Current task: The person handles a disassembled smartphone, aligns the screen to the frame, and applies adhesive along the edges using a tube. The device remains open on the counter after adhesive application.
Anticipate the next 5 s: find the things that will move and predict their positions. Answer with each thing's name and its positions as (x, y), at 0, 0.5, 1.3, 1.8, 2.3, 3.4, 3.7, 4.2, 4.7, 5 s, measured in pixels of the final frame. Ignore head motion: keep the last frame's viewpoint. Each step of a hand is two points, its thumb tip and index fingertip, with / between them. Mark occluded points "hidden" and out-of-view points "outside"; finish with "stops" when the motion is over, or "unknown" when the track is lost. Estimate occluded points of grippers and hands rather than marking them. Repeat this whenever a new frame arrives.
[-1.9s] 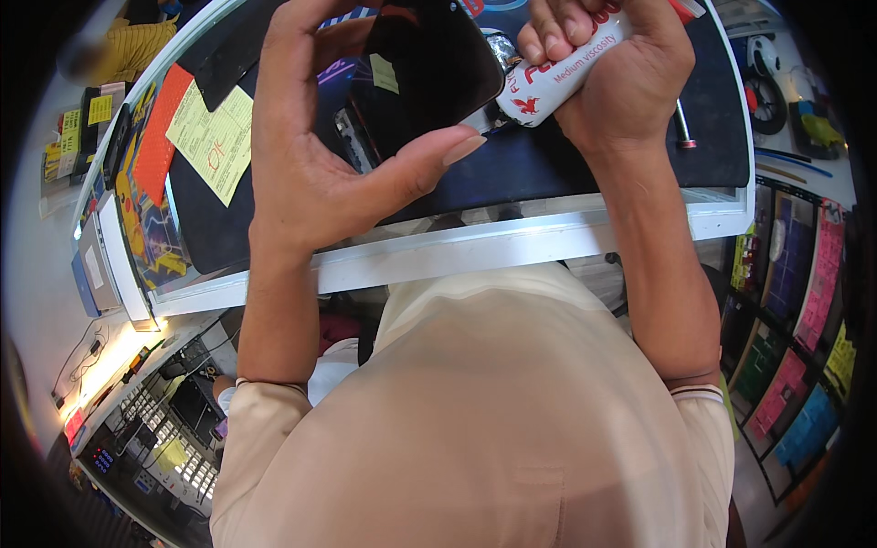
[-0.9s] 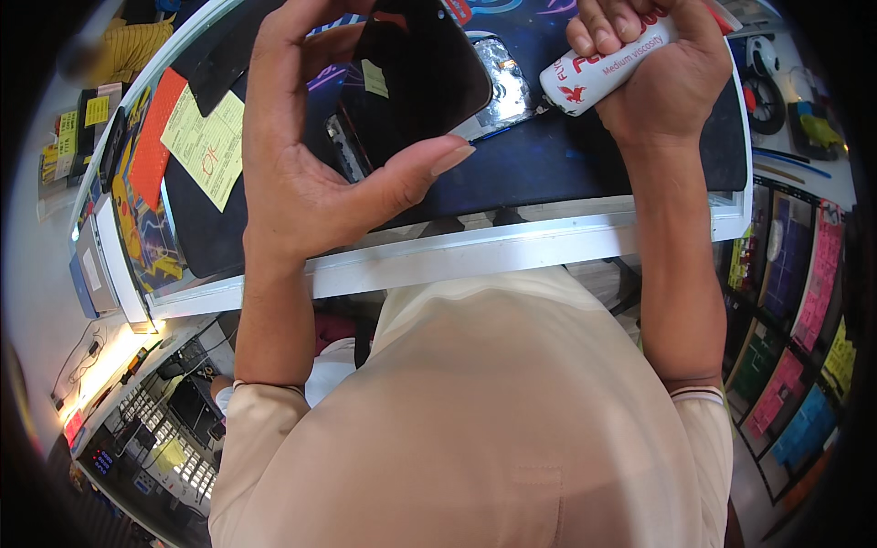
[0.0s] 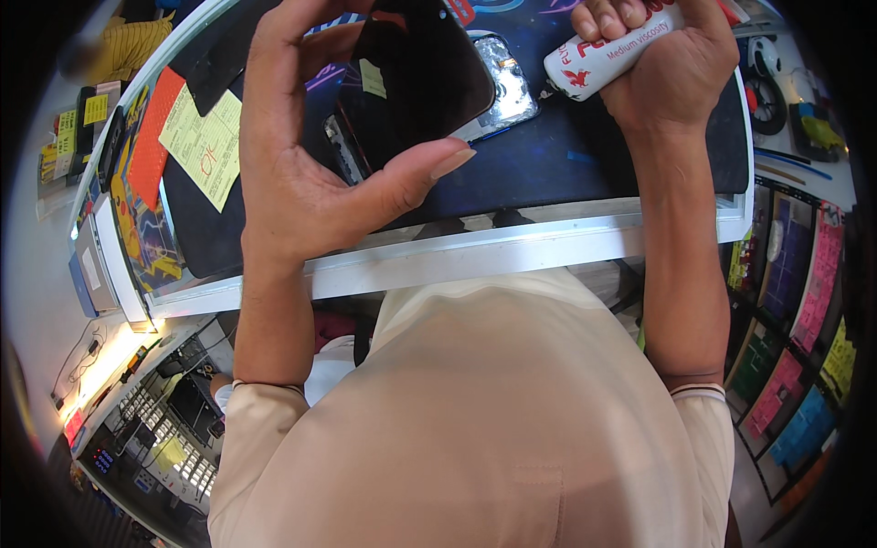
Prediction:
white and red glue tube: (629, 42) (616, 29) (632, 56) (543, 77) (520, 76) (502, 86) (510, 80) (533, 72) (683, 79) (719, 113)
black phone screen: (415, 79) (418, 81) (418, 78) (399, 92) (394, 108) (405, 98) (406, 96) (405, 95) (439, 72) (496, 52)
left hand: (474, 152)/outside (445, 162)/outside (468, 124)/outside (450, 151)/outside (470, 143)/outside (458, 144)/outside (457, 140)/outside (449, 134)/outside (494, 126)/outside (539, 119)/outside
right hand: outside/(657, 4) outside outside/(668, 20) outside/(572, 28) outside outside outside outside (749, 45)/(737, 69) (775, 90)/(766, 108)

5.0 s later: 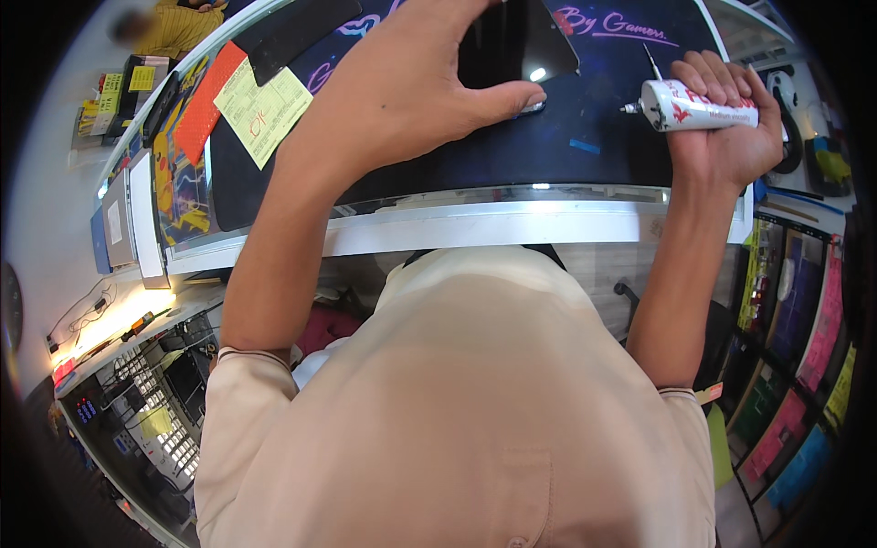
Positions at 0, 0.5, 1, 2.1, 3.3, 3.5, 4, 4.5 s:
white and red glue tube: (706, 110) (722, 126) (742, 46) (426, 47) (297, 42) (302, 50) (312, 55) (314, 55)
black phone screen: (507, 48) (547, 74) (539, 77) (525, 73) stops
left hand: (539, 99)/outside (543, 100)/(539, 30) (555, 112)/(547, 50) (549, 161)/(535, 97) (500, 191)/(455, 120) stops

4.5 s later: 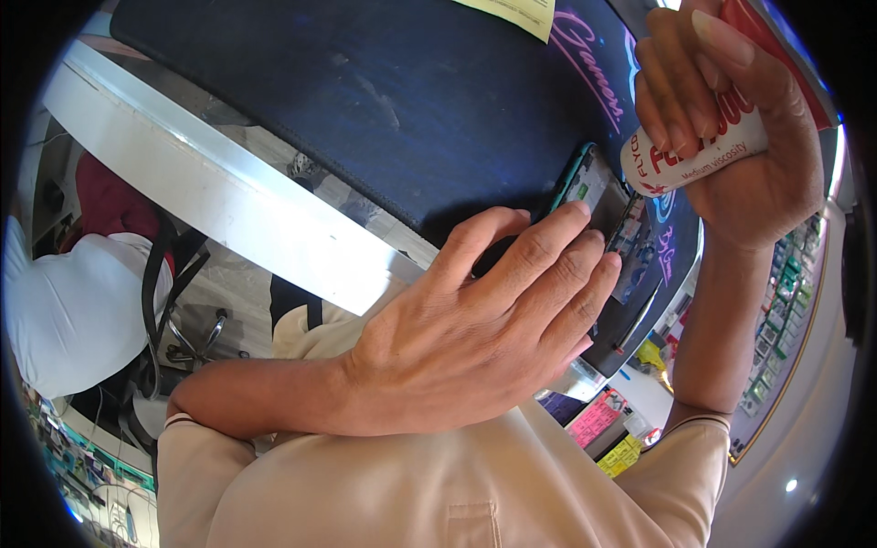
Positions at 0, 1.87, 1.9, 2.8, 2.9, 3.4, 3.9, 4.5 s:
white and red glue tube: (715, 137) (700, 109) (701, 111) (716, 113) (717, 113) (721, 123) (720, 135) (728, 147)

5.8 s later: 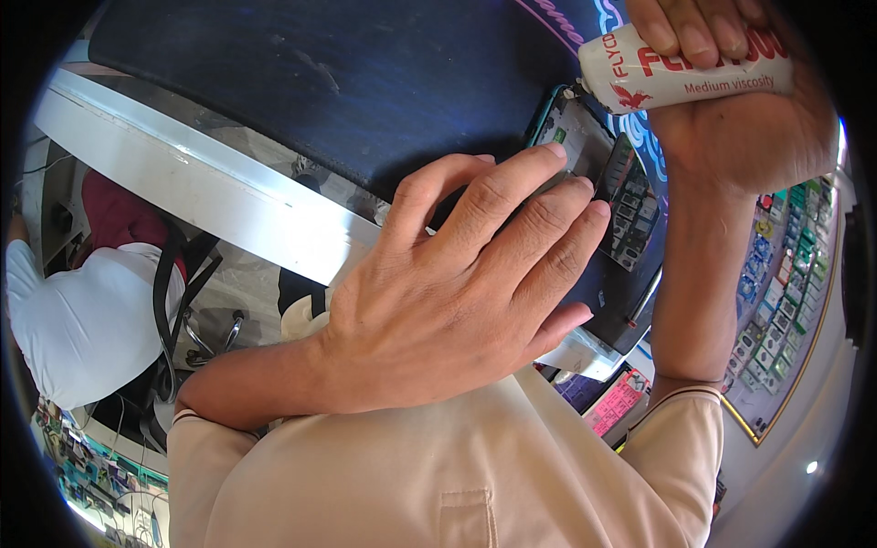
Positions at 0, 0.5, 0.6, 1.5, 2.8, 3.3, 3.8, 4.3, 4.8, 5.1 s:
white and red glue tube: (702, 68) (703, 66) (704, 60) (699, 80) (689, 187) (682, 183) (681, 176) (674, 153) (680, 144) (685, 136)
left hand: (553, 312)/(587, 216) (553, 312)/(587, 216) (552, 313)/(587, 217) (553, 309)/(590, 215) (423, 189)/(480, 64) (421, 198)/(484, 64) (401, 158)/(469, 59) unknown

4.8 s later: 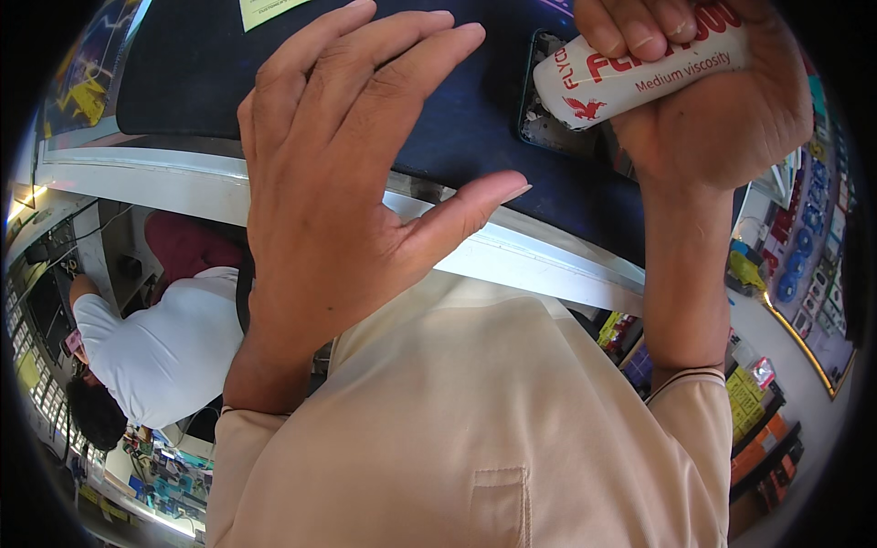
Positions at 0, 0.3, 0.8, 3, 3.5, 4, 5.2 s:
white and red glue tube: (669, 56) (674, 47) (674, 27) (657, 58) (644, 48) (700, 68) (718, 125)

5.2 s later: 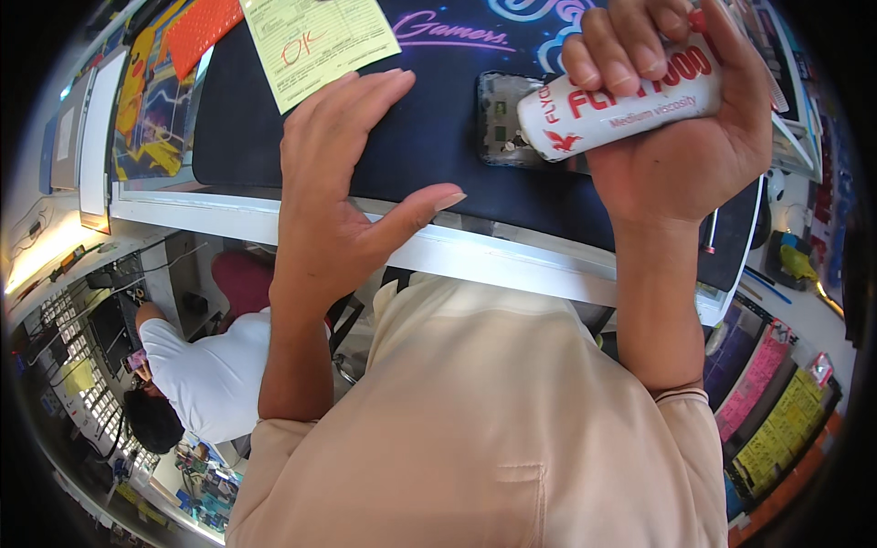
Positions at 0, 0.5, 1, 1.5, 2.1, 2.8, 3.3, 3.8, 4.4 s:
white and red glue tube: (641, 99) (584, 91) (584, 86) (579, 70) (581, 48) (580, 20) (585, 7) (614, 4) (615, 8)
left hand: (442, 193)/(410, 86) (441, 196)/(414, 86) (442, 204)/(414, 87) (444, 209)/(417, 87) (447, 214)/(419, 89) (449, 223)/(418, 93) stops
right hand: (715, 22)/(684, 50) outside/(610, 39) outside/(607, 35) outside/(605, 1) outside outside outside unknown

